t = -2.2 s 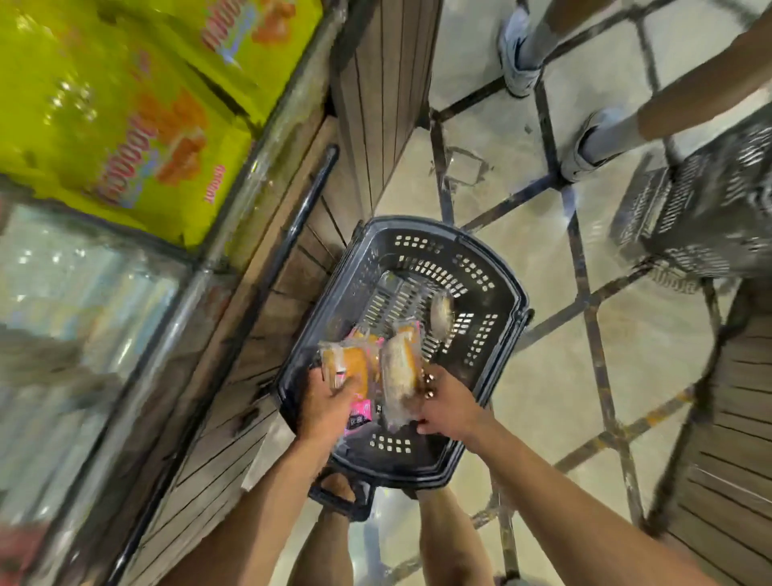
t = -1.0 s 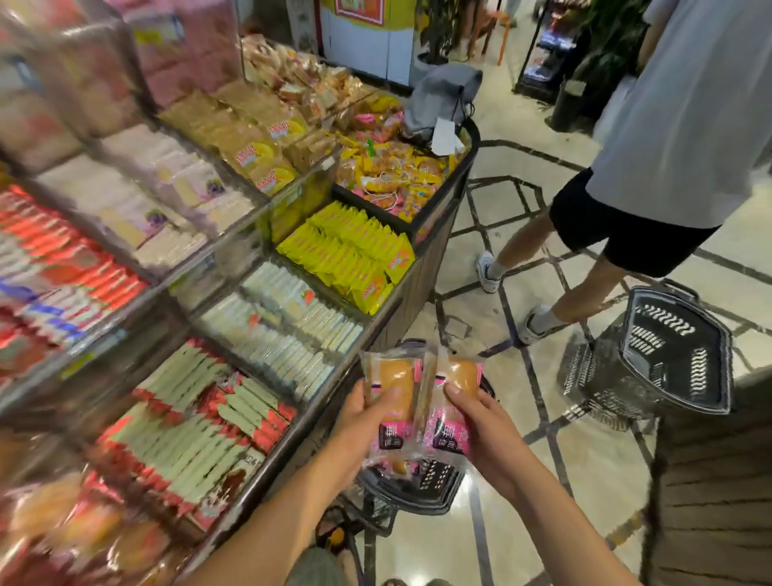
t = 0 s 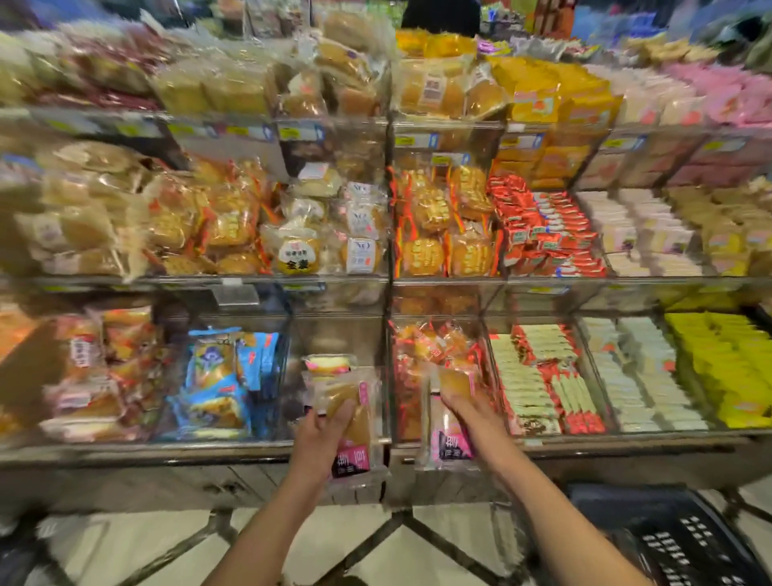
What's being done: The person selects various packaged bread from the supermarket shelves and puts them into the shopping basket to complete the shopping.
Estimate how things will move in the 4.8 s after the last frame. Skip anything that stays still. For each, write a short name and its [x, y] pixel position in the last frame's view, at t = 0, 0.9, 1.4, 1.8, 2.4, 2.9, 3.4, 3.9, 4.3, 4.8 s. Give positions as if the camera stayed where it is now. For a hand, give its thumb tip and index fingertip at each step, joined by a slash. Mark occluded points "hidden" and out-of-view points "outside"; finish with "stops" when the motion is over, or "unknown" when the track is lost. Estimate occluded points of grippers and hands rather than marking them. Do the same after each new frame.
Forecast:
bread pack with pink label: [450, 414] [327, 342] [317, 348] [319, 351] [321, 354] [323, 357] [320, 352] [321, 370] stops
bread pack with pink label: [347, 425] [212, 412] [222, 404] [224, 400] [243, 395] [241, 404] [247, 400] [278, 381] [320, 352] [325, 351]
left hand: [356, 403]/[344, 410] [207, 379]/[211, 389] [221, 370]/[224, 381] [221, 366]/[225, 375] [236, 360]/[237, 369] [235, 369]/[235, 377] [240, 366]/[242, 374] [270, 350]/[275, 362] [283, 349]/[280, 348] [280, 408]/[279, 369]
right hand: [443, 386]/[442, 384] [328, 352]/[338, 333] [328, 354]/[325, 340] [325, 357]/[323, 341] [331, 359]/[331, 342] [333, 356]/[333, 347] [334, 353]/[333, 341] [301, 354]/[299, 355] [310, 347]/[322, 342] [322, 373]/[319, 360]

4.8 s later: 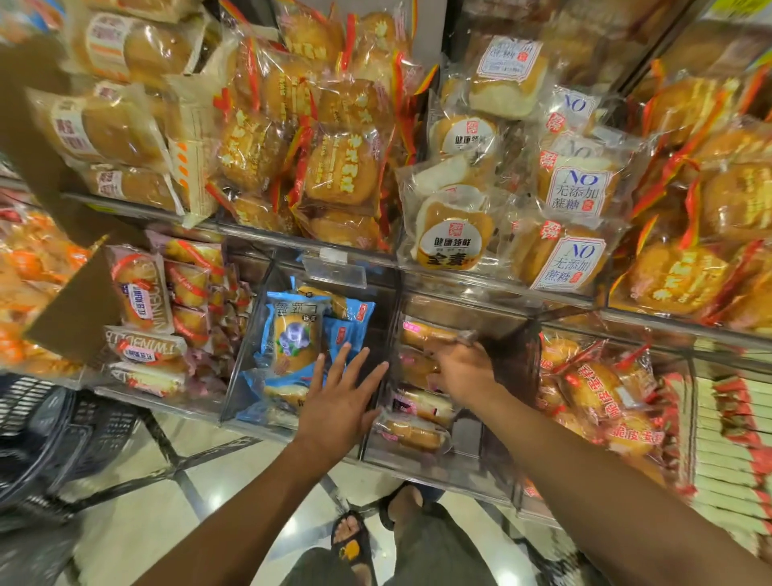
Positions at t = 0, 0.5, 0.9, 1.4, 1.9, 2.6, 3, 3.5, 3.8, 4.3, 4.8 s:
left hand: [373, 416]/[376, 365] [376, 423]/[377, 374] [392, 458]/[402, 404] [684, 551]/[708, 476] outside outside outside outside/[706, 584] outside/[706, 583] outside outside/[703, 584]
right hand: [429, 378]/[425, 354] [444, 366]/[448, 346] [512, 422]/[517, 399] outside outside outside outside outside outside outside outside

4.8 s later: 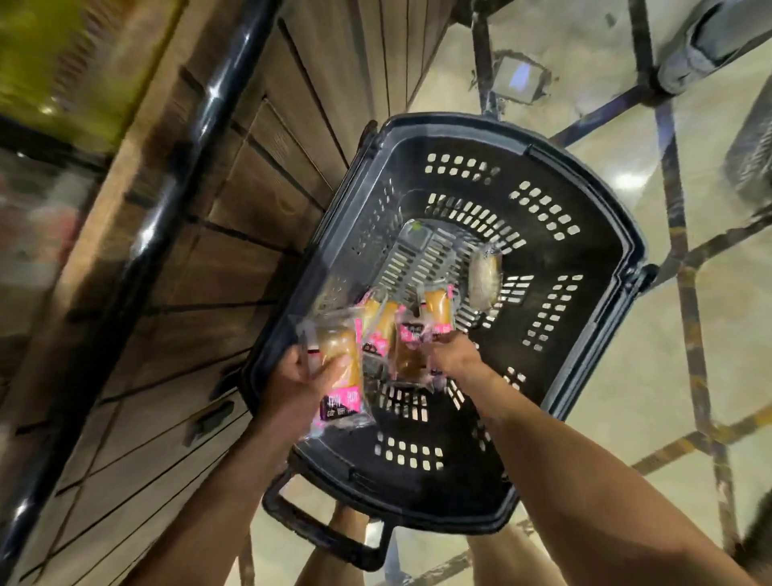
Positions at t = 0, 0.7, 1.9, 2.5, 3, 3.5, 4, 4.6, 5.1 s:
bread pack with pink label: [413, 353] [417, 355] hidden hidden hidden hidden outside hidden hidden
left hand: [350, 355]/[330, 347] [362, 370]/[341, 352] unknown
right hand: [416, 344]/[423, 345] [400, 374]/[410, 360] unknown

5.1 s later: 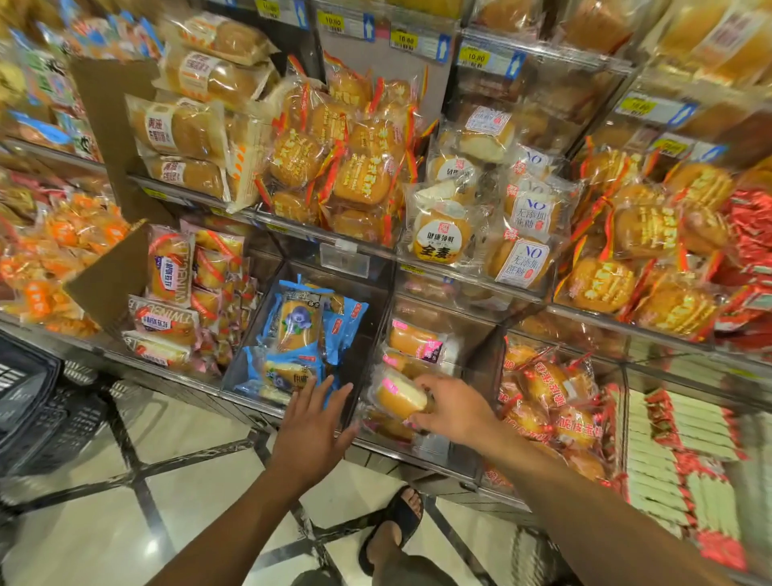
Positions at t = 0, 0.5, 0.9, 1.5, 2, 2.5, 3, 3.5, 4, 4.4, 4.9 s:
bread pack with pink label: [399, 394] [387, 422] [396, 428] stops
left hand: [357, 423]/[344, 390] [342, 459]/[339, 408] [344, 445]/[344, 399] [515, 433]/[513, 371] outside outside outside outside outside outside outside
right hand: [409, 422]/[412, 392] [383, 434]/[395, 406] [419, 404]/[423, 384] [630, 427]/[649, 388] outside outside outside outside outside outside outside

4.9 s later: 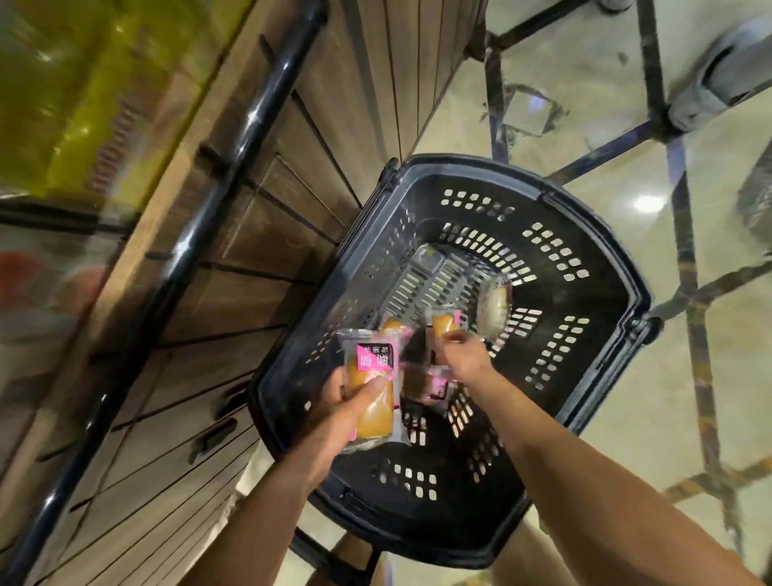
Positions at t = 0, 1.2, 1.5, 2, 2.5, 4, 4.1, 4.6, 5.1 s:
bread pack with pink label: [444, 331] [585, 504] hidden hidden hidden outside outside stops

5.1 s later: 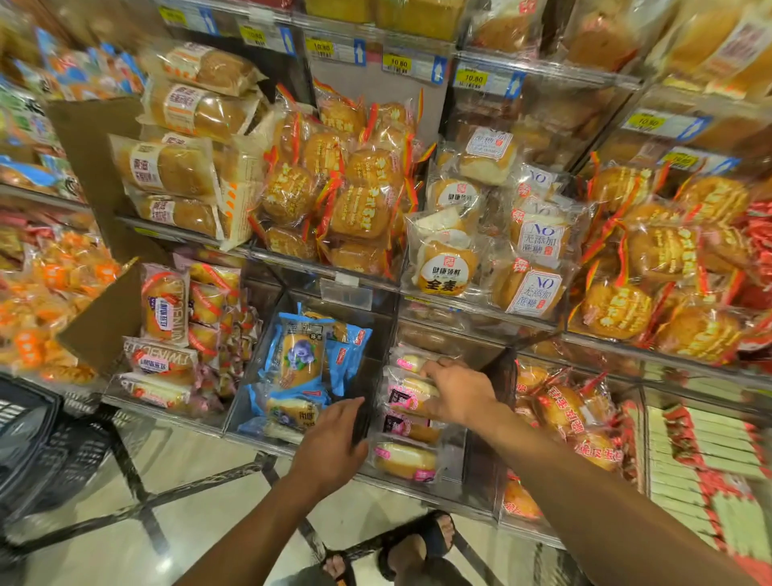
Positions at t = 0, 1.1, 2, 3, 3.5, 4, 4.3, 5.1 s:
left hand: [368, 437]/[359, 393] [472, 479]/[477, 426] outside outside outside outside outside outside
right hand: [423, 405]/[424, 374] [592, 488]/[604, 440] outside outside outside outside outside outside

